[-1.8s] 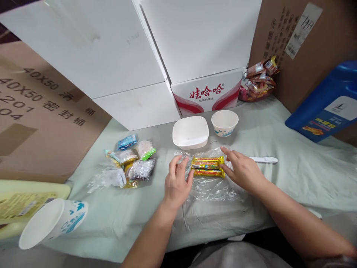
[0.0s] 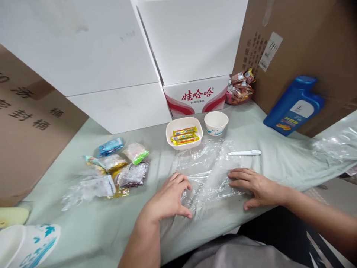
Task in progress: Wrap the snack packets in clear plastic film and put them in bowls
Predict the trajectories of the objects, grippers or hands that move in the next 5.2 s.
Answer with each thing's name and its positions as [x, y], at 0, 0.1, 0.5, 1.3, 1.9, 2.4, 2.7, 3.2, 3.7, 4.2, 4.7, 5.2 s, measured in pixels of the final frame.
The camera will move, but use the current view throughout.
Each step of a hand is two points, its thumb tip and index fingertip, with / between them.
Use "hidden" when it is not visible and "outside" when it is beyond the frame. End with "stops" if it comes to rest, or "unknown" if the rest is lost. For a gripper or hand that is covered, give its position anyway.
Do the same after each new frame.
clear plastic film sheet: [206, 175] [209, 176] [212, 185] [206, 187] [208, 185] [216, 178] [209, 176] [208, 173] [230, 199] [213, 176] [209, 176] [206, 175]
left hand: [191, 218]/[192, 193] [191, 215]/[192, 195] [184, 206]/[188, 209] [181, 174]/[183, 174] [202, 204]/[204, 189] [185, 196]/[190, 198] [177, 177]/[179, 175] [176, 172]/[175, 169] [214, 204]/[222, 188] [215, 208]/[224, 189] [209, 207]/[216, 189] [197, 179]/[204, 177]
right hand: [243, 207]/[229, 186] [244, 199]/[235, 188] [248, 183]/[244, 187] [234, 171]/[231, 165] [238, 206]/[227, 192] [247, 179]/[242, 181] [240, 167]/[236, 168] [236, 166]/[237, 164] [246, 207]/[239, 209] [208, 152]/[204, 155] [206, 172]/[200, 169] [211, 196]/[204, 175]

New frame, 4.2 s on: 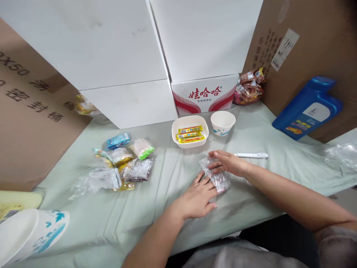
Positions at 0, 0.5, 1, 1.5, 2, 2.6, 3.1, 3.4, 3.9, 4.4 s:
clear plastic film sheet: [216, 176] [213, 176] [209, 175] [210, 170] [208, 168] [202, 164] [211, 144] hidden hidden hidden
left hand: [217, 208]/[227, 190] [212, 207]/[219, 190] [200, 178]/[207, 176] [201, 180]/[210, 180] [198, 177]/[208, 176] [202, 179]/[206, 178] [195, 173]/[195, 172] [197, 175]/[196, 172] [199, 175]/[197, 171] [198, 178]/[198, 169]
right hand: [213, 152]/[208, 154] [210, 172]/[204, 168] [214, 196]/[208, 174] [221, 183]/[214, 183] [206, 161]/[206, 161] [207, 171]/[203, 168] [211, 144]/[207, 145] [215, 123]/[216, 124] [192, 111]/[194, 111] [149, 153]/[147, 147]

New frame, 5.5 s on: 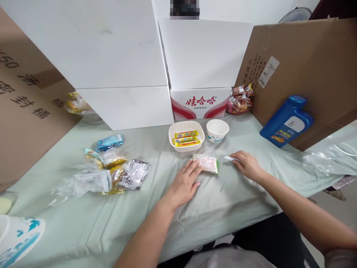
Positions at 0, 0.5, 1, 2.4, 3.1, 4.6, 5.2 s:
green-edged cracker packet: [206, 164] [205, 164] [197, 169] [206, 170] [204, 170] [184, 127] [187, 136]
clear plastic film sheet: [205, 164] [204, 164] [197, 168] [204, 187] [202, 188] [199, 180] [201, 185]
white utility knife: [232, 159] [228, 161] [246, 163] stops
left hand: [195, 181]/[203, 167] [196, 180]/[201, 167] [199, 178]/[193, 157] [198, 218]/[198, 218] [198, 189]/[195, 168] [193, 213]/[189, 172] [187, 203]/[184, 170]
right hand: [234, 160]/[229, 158] [232, 163]/[225, 159] [205, 174]/[202, 170] [232, 198]/[230, 201] [213, 180]/[206, 176] [190, 129]/[185, 122] [235, 191]/[232, 194]

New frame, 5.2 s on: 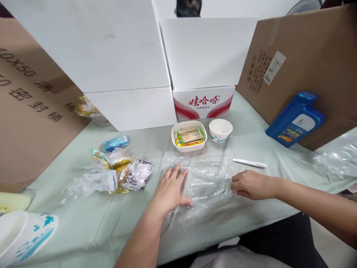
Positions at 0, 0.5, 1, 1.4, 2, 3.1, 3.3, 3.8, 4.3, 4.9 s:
clear plastic film sheet: [204, 186] [204, 187] [211, 189] [209, 180] [208, 178] [205, 178] [206, 178] [210, 178] stops
left hand: [190, 204]/[186, 171] [191, 222]/[191, 208] [185, 193]/[183, 195] [181, 173]/[182, 175] [180, 170]/[179, 171] [182, 174]/[181, 173] [181, 176]/[181, 175] [184, 177]/[182, 175] [185, 177]/[187, 174] [184, 171]/[184, 168]
right hand: [238, 193]/[235, 195] [240, 191]/[236, 194] [239, 178]/[238, 183] [236, 169]/[232, 167] [235, 164]/[233, 167] [230, 168]/[229, 158] [232, 166]/[230, 163] [238, 162]/[236, 159] [237, 163]/[233, 161] [238, 164]/[237, 164]

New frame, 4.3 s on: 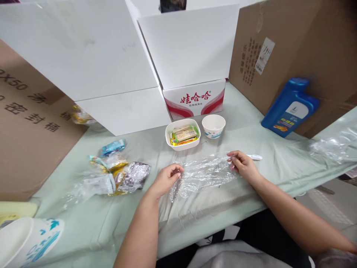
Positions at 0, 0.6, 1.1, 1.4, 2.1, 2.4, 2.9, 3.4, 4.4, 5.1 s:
clear plastic film sheet: [204, 174] [205, 171] [204, 172] [204, 173] [205, 174] [200, 174] [206, 174] [212, 176] [213, 174] [204, 179]
left hand: [180, 175]/[183, 172] [180, 169]/[179, 167] [176, 166]/[177, 167] [177, 166]/[176, 169] [179, 173]/[178, 173] [168, 167]/[167, 163] [211, 192]/[210, 171] [210, 193]/[208, 170] [210, 196]/[220, 191] [182, 169]/[181, 169]
right hand: [231, 157]/[227, 156] [233, 158]/[232, 158] [231, 156]/[230, 158] [229, 156]/[230, 158] [229, 157]/[231, 159] [229, 157]/[230, 158] [229, 157]/[230, 157] [240, 178]/[235, 167] [237, 152]/[234, 152] [229, 176]/[225, 173]

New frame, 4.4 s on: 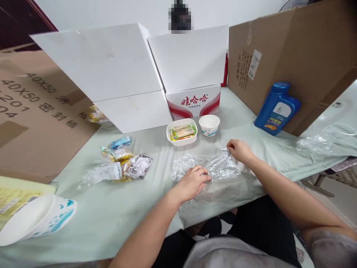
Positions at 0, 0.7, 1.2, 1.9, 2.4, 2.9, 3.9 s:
clear plastic film sheet: [208, 166] [199, 170] [203, 174] [209, 190] [204, 195] [206, 193] [210, 183]
white utility knife: [239, 151] [239, 151] [239, 151] [236, 152] [233, 152] [255, 148] [255, 148]
left hand: [203, 184]/[212, 180] [179, 160]/[178, 160] [194, 180]/[197, 179] [197, 187]/[203, 174] [191, 189]/[194, 166] [200, 186]/[201, 166] [195, 177]/[192, 158]
right hand: [230, 148]/[227, 148] [221, 168]/[218, 165] [208, 189]/[207, 190] [225, 159]/[220, 159] [231, 167]/[228, 167] [214, 161]/[210, 156] [226, 144]/[223, 142]

